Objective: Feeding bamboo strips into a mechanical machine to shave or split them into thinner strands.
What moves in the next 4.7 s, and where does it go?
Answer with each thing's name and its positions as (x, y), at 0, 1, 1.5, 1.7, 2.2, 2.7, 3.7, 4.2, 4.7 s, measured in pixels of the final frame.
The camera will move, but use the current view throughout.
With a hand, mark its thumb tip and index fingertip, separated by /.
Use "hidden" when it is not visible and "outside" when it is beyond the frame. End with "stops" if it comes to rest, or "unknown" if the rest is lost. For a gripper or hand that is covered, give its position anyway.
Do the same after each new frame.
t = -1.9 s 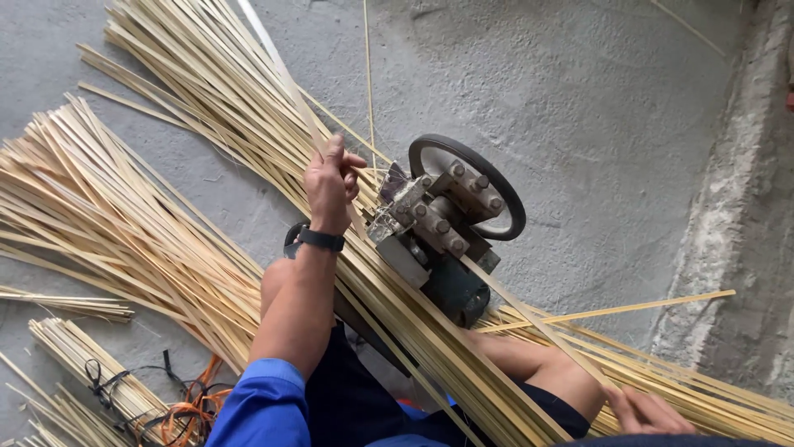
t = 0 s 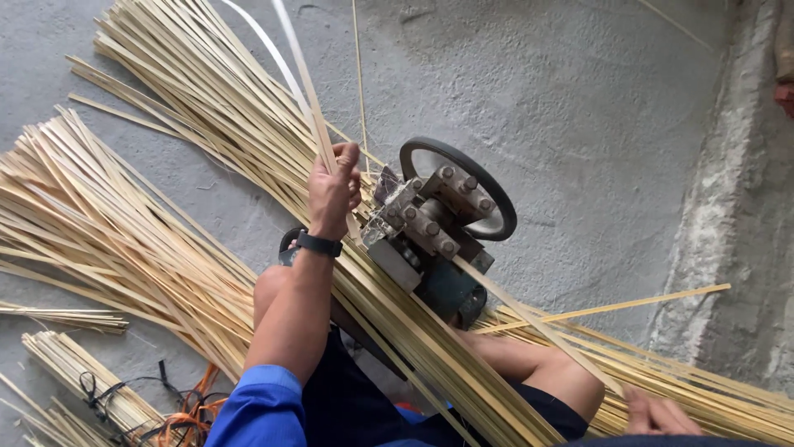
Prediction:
bunch of thin shaved bamboo strands: (316, 122) (340, 120) (308, 114) (299, 120) (323, 120) (336, 120) (294, 122) (320, 124) (341, 124)
bamboo strip: (527, 317) (388, 195) hidden hidden hidden hidden hidden hidden hidden
bamboo strip: hidden hidden hidden hidden (509, 301) (391, 199) hidden hidden hidden
left hand: (350, 145)/(352, 147) (354, 151)/(370, 157) (325, 142)/(345, 147) (314, 140)/(336, 146) (354, 152)/(360, 161) (357, 152)/(369, 159) (318, 137)/(329, 145) (362, 157)/(355, 152) (364, 150)/(371, 159)
right hand: (601, 429)/(605, 417) (491, 353)/(495, 341) unknown

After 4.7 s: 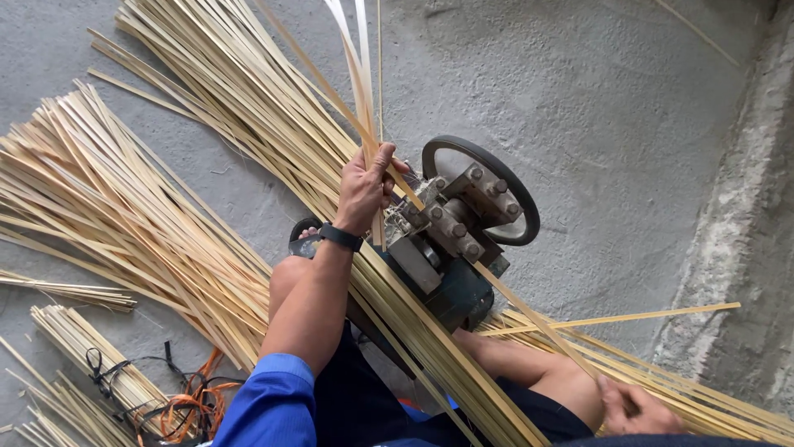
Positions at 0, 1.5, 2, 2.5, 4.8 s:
bunch of thin shaved bamboo strands: (365, 118) (343, 119) (350, 118) (358, 118) (358, 118)
left hand: (387, 145)/(392, 155) (378, 144)/(374, 136) (389, 150)/(385, 151) (383, 147)/(387, 159) (379, 146)/(384, 158)

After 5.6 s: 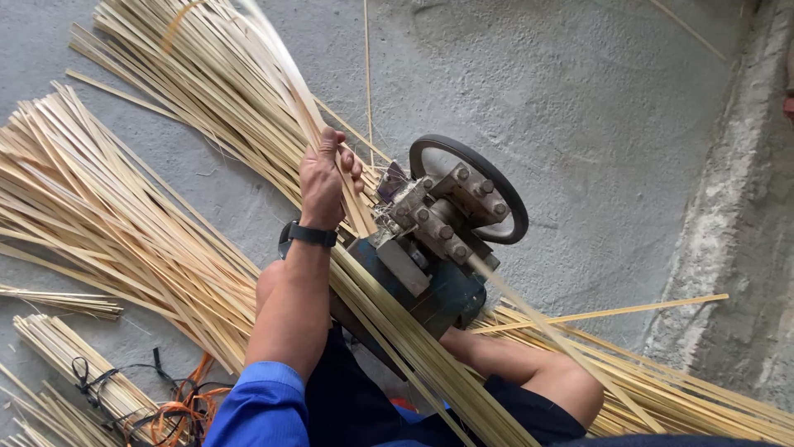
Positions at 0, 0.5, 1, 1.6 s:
bunch of thin shaved bamboo strands: (308, 114) (331, 114) (342, 117) (331, 115)
bamboo strip: hidden hidden (395, 196) (350, 143)
left hand: (327, 130)/(343, 140) (364, 141)/(365, 149) (366, 145)/(373, 156) (354, 136)/(362, 144)

